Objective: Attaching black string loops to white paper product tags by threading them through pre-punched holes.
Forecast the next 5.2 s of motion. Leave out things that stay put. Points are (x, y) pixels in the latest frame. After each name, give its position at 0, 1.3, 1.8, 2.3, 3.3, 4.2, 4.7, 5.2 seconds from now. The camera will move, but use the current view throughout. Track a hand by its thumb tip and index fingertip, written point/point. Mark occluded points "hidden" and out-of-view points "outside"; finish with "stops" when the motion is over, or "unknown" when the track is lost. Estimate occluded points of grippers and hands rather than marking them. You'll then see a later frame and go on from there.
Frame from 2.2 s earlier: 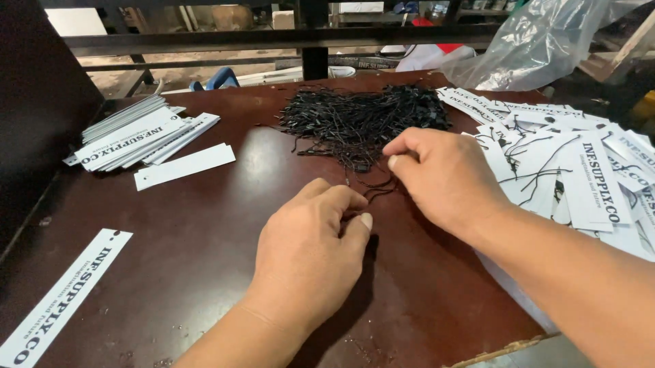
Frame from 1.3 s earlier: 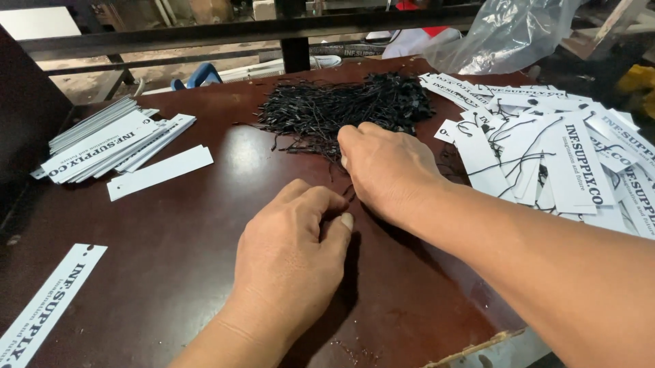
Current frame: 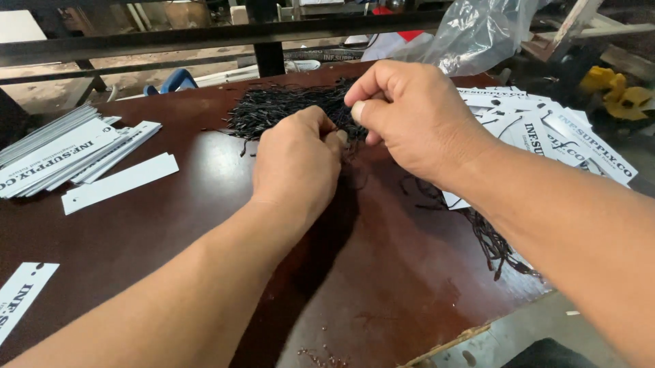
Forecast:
black string loop with plastic lock: hidden (354, 147) (362, 122) (360, 119) hidden (408, 171) (359, 188) (342, 230)
left hand: (339, 137)/(335, 147) (279, 129)/(290, 136) (288, 134)/(289, 120) (333, 113)/(330, 130) (330, 108)/(330, 70) (302, 118)/(310, 130) (316, 176)/(335, 167) (334, 198)/(330, 156)
right hand: (363, 112)/(352, 111) (369, 117)/(364, 110) (372, 89)/(373, 101) (375, 89)/(364, 92) (369, 98)/(372, 118) (410, 147)/(412, 165) (391, 175)/(382, 199) (348, 213)/(336, 181)

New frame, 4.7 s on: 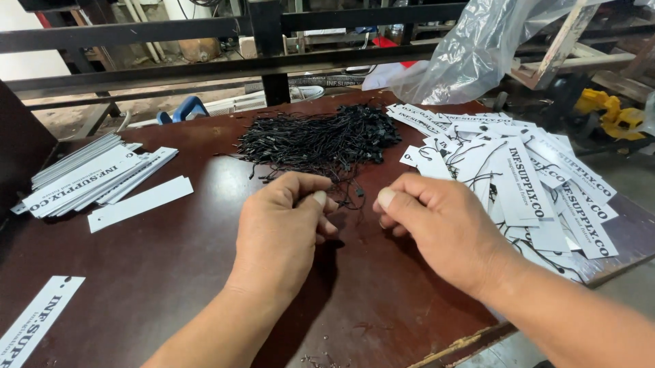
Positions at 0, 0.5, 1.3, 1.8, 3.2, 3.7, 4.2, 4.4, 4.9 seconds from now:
black string loop with plastic lock: (356, 210) (341, 247) (345, 254) (354, 246) (348, 261) (350, 259) (343, 237) stops
left hand: (317, 198)/(334, 191) (333, 218)/(329, 180) (334, 225)/(316, 148) (352, 229)/(354, 223) (340, 211)/(336, 230) (339, 209)/(331, 236) (337, 213)/(329, 240) (340, 214)/(331, 240) (154, 179)/(134, 167)
right hand: (384, 198)/(377, 219) (346, 232)/(335, 203) (339, 230)/(346, 247) (359, 212)/(363, 224) (350, 236)/(349, 207) (348, 223)/(354, 225) (349, 230)/(354, 231) (350, 228)/(356, 231) (367, 212)/(369, 225)

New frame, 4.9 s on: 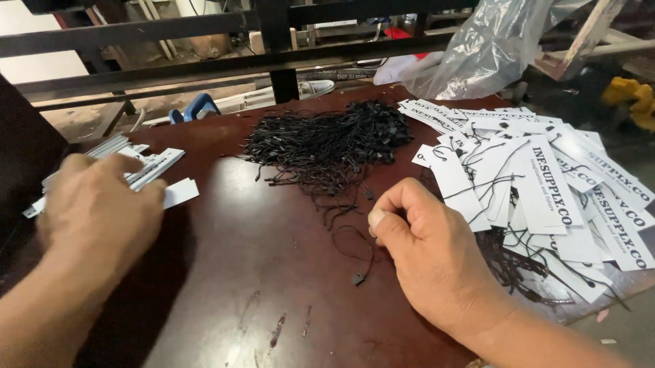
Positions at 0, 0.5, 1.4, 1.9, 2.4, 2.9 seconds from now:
white paper product tag: (176, 193) (168, 195) (139, 148) (146, 153) (121, 141) (296, 195)
left hand: (160, 183)/(141, 171) (154, 206)/(146, 207) (114, 155)/(118, 150) (114, 162)/(112, 153) (99, 148)/(107, 156) (273, 223)/(293, 181)

